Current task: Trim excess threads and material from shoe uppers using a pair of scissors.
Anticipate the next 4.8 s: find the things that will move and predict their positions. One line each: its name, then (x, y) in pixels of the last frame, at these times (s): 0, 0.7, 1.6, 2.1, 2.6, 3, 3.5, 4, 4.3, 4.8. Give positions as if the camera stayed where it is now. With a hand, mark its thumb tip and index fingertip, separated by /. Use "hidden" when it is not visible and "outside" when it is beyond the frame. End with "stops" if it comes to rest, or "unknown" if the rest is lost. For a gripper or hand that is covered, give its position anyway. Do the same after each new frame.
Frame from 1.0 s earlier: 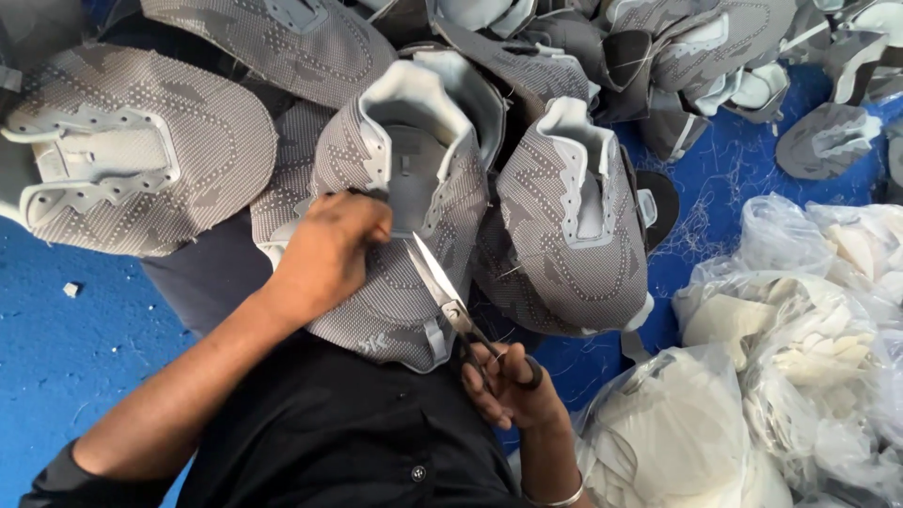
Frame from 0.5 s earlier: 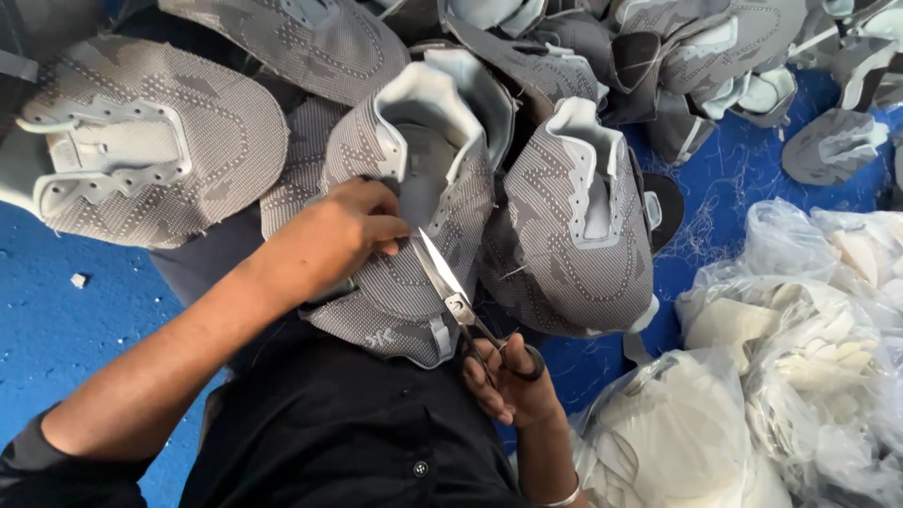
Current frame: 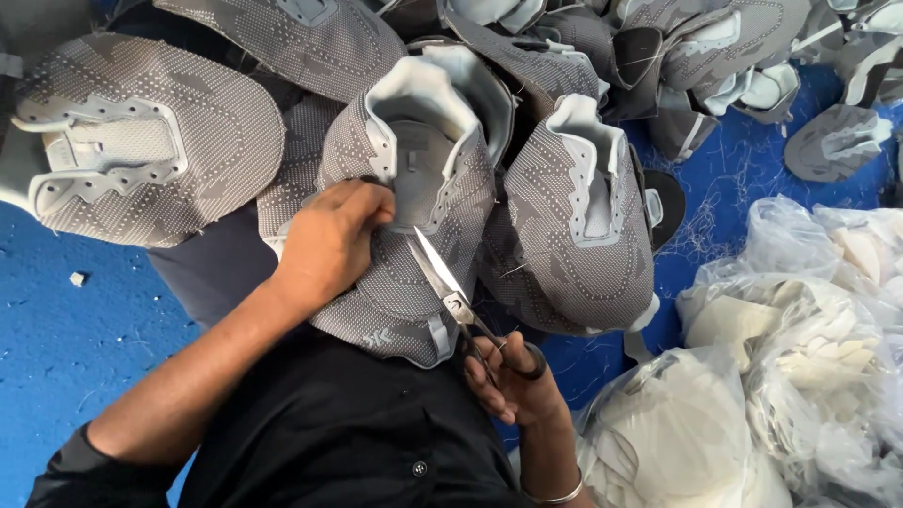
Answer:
metal scissors with dark handles: (457, 305) (456, 314) (464, 292) (485, 293) (489, 291) (499, 300) (462, 297) (452, 286) (452, 286) (443, 273)
grey knit shoe upper: (409, 190) (411, 195) (413, 193) (403, 117) (423, 184) stops
left hand: (377, 218)/(385, 213) (381, 229)/(391, 220) (382, 280)/(300, 202) (361, 175)/(289, 85) (438, 324)/(450, 289) (402, 214)/(388, 168) (398, 196)/(402, 187) (394, 212)/(405, 209) (380, 189)/(379, 190) (380, 201)/(383, 196)
right hand: (523, 336)/(480, 378) (521, 329)/(470, 359) (519, 339)/(474, 365) (520, 355)/(473, 363) (520, 345)/(474, 358) (535, 362)/(484, 367) (535, 329)/(476, 372) (519, 320)/(473, 360) (516, 323)/(472, 361) (512, 301)/(471, 344)

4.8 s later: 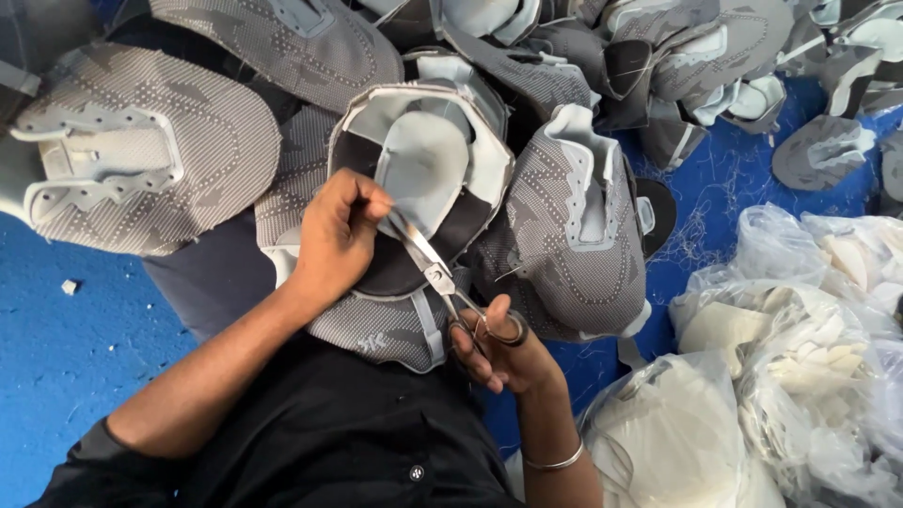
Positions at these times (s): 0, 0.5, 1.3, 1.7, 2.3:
metal scissors with dark handles: (439, 278) (438, 284) (477, 276) (475, 283) (458, 258)
left hand: (375, 208)/(378, 203) (411, 168)/(386, 129) (400, 167)/(423, 149) (433, 181)/(433, 168) (420, 173)/(412, 170)
right hand: (507, 304)/(467, 348) (494, 328)/(457, 358) (517, 336)/(469, 346) (508, 348)/(466, 350) (496, 311)/(462, 329)

